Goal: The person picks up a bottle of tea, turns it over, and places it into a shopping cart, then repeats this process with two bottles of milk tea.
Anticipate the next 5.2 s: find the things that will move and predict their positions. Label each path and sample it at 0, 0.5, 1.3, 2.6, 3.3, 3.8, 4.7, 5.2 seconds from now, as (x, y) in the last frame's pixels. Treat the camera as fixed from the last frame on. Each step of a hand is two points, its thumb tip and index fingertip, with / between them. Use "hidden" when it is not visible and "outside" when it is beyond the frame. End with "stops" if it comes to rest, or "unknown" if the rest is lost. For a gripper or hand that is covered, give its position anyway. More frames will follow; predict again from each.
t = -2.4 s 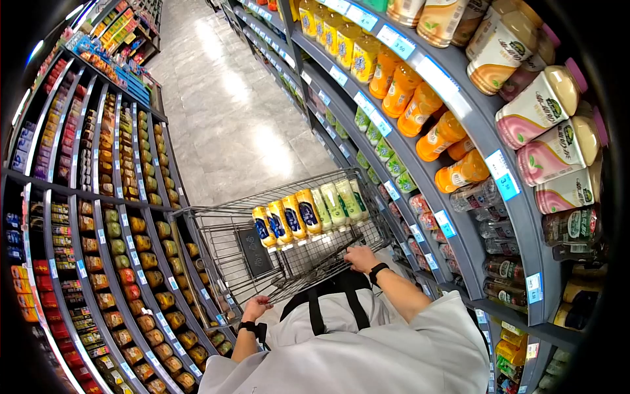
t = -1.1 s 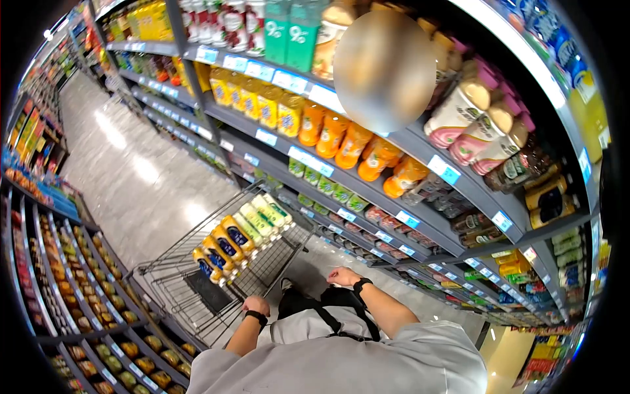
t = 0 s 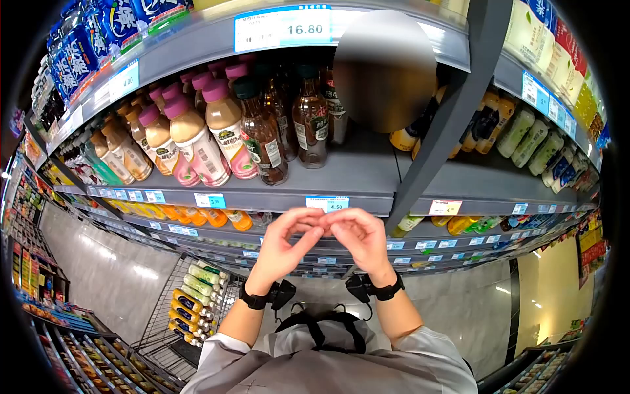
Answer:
brown tea bottle with green cap: (262, 138) (262, 138) (276, 147) (272, 220) (269, 236) (273, 223) (268, 223) (273, 236)
left hand: (320, 232)/(321, 211) (260, 187)/(239, 159) (265, 188)/(235, 151) (263, 245)/(255, 207) (240, 243)/(255, 212) (241, 231)/(250, 210) (238, 233)/(246, 206) (243, 239)/(253, 204)
right hand: (334, 227)/(328, 218) (275, 194)/(289, 154) (274, 185)/(289, 148) (339, 241)/(307, 235) (340, 236)/(299, 243) (324, 263)/(312, 229) (310, 271)/(310, 226) (344, 236)/(308, 240)

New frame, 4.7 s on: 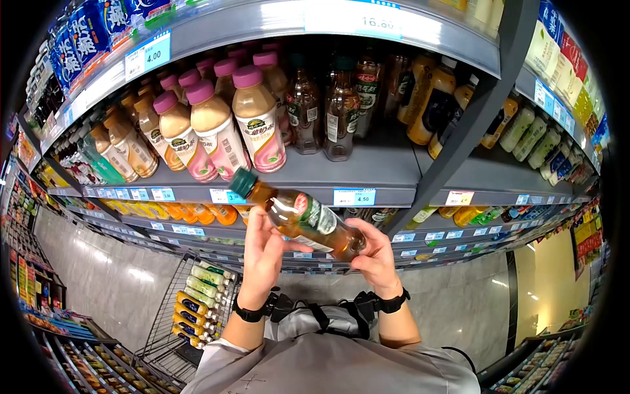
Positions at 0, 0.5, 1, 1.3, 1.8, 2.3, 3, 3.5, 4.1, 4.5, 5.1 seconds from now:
brown tea bottle with green cap: (300, 217) (305, 231) (308, 209) (289, 212) (325, 228) (313, 221) (338, 237) (360, 236) (298, 264) (236, 307) (188, 324)
left hand: (279, 228)/(281, 199) (287, 234)/(288, 197) (294, 224)/(283, 190) (278, 219)/(267, 190) (305, 242)/(294, 194) (300, 231)/(273, 180) (299, 227)/(313, 205) (330, 226)/(339, 217) (284, 274)/(239, 256) (199, 320)/(207, 311) (185, 349)/(193, 347)
right hand: (347, 263)/(343, 219) (376, 227)/(339, 233) (344, 261)/(345, 221) (341, 253)/(331, 219) (321, 267)/(320, 224) (337, 274)/(329, 227) (399, 295)/(369, 210) (388, 271)/(382, 210) (324, 284)/(331, 251) (252, 311)/(248, 285) (175, 321)/(177, 307)

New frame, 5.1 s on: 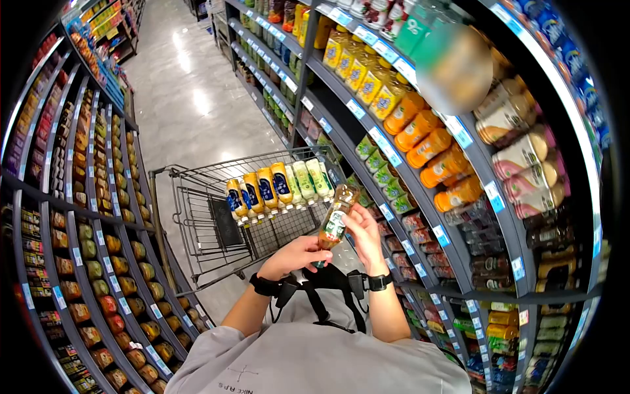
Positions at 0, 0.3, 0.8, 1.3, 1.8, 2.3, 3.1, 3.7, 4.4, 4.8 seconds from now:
brown tea bottle with green cap: (336, 223) (317, 177) (298, 181) stops
milk tea bottle with pink cap: (539, 201) (539, 201) (539, 201) (539, 201) (539, 201) (539, 201) (539, 201) (539, 201) (545, 207) (530, 210)
left hand: (332, 250)/(333, 251) (315, 199)/(317, 201) (307, 191)/(301, 200) (305, 195)/(300, 198) (298, 181)/(298, 179) (311, 221)/(315, 216) (478, 251)/(482, 245) (536, 228)/(541, 208) (530, 240)/(538, 209) (525, 246)/(532, 219)
right hand: (345, 214)/(349, 200) (318, 180)/(315, 182) (294, 175)/(303, 180) (293, 170)/(303, 167) (316, 178)/(318, 184) (349, 219)/(346, 219) (506, 243)/(507, 238) (537, 218)/(549, 214) (535, 214)/(547, 213) (529, 241)/(551, 232)

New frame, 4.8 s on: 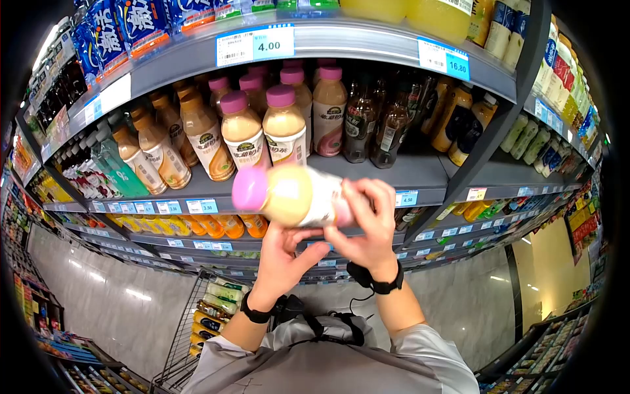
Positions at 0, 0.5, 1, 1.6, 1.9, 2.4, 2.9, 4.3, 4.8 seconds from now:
milk tea bottle with pink cap: (295, 196) (299, 234) (307, 232) (288, 241) (297, 236) (300, 228) (300, 228) (304, 225) (291, 230)
left hand: (325, 243)/(307, 200) (292, 245)/(299, 225) (293, 243)/(306, 226) (274, 249)/(278, 223) (287, 246)/(288, 224) (276, 232)/(284, 214) (273, 228)/(290, 217) (291, 242)/(290, 222) (283, 240)/(286, 225)
right hand: (335, 220)/(342, 181) (370, 233)/(331, 242) (366, 240)/(347, 222) (340, 255)/(316, 260) (349, 256)/(323, 246) (329, 270)/(335, 226) (363, 234)/(325, 235) (353, 262)/(329, 238) (339, 263)/(325, 238)

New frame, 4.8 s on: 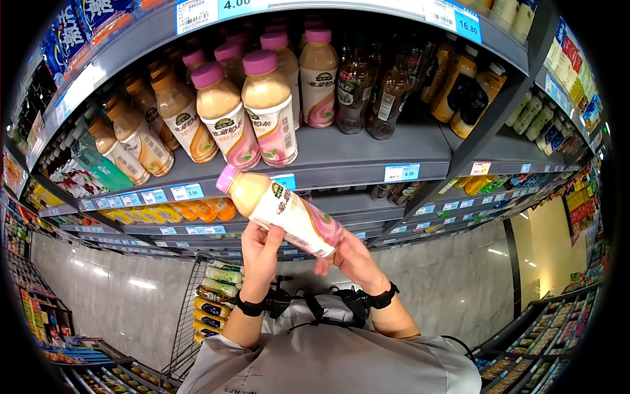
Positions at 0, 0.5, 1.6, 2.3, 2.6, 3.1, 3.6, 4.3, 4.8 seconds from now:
milk tea bottle with pink cap: (282, 212) (287, 209) (284, 221) (291, 228) (315, 244) (310, 249) (335, 233) (313, 254) (225, 323)
left hand: (273, 225)/(276, 207) (273, 234)/(275, 204) (270, 244)/(270, 209) (283, 245)/(277, 205) (313, 268)/(301, 215) (305, 252)/(275, 202) (297, 236)/(314, 227) (282, 247)/(282, 233) (208, 316)/(197, 307)
right hand: (336, 247)/(320, 219) (340, 249)/(321, 222) (325, 274)/(328, 215) (314, 276)/(305, 230) (317, 275)/(308, 233) (334, 300)/(329, 229) (381, 292)/(347, 205) (342, 265)/(326, 244) (257, 326)/(247, 313)

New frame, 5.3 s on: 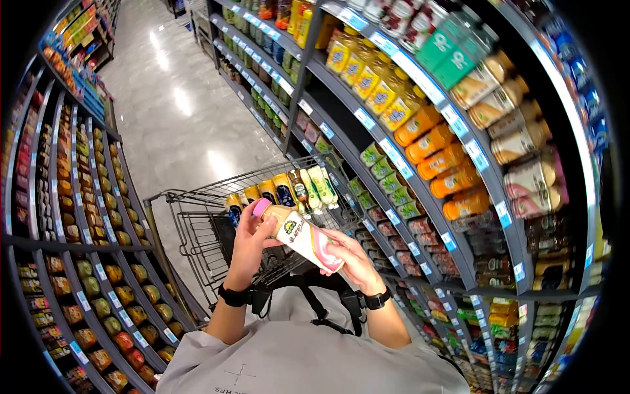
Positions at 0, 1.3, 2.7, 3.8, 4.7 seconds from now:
milk tea bottle with pink cap: (300, 235) (318, 181) stops
left hand: (270, 215)/(264, 197) (330, 199)/(328, 204) (340, 216)/(339, 216) (517, 235)/(525, 219) (534, 228)/(541, 200)
right hand: (330, 244)/(321, 229) (314, 183)/(321, 177) (341, 242)/(348, 233) (526, 239)/(536, 234) (531, 208)/(544, 209)

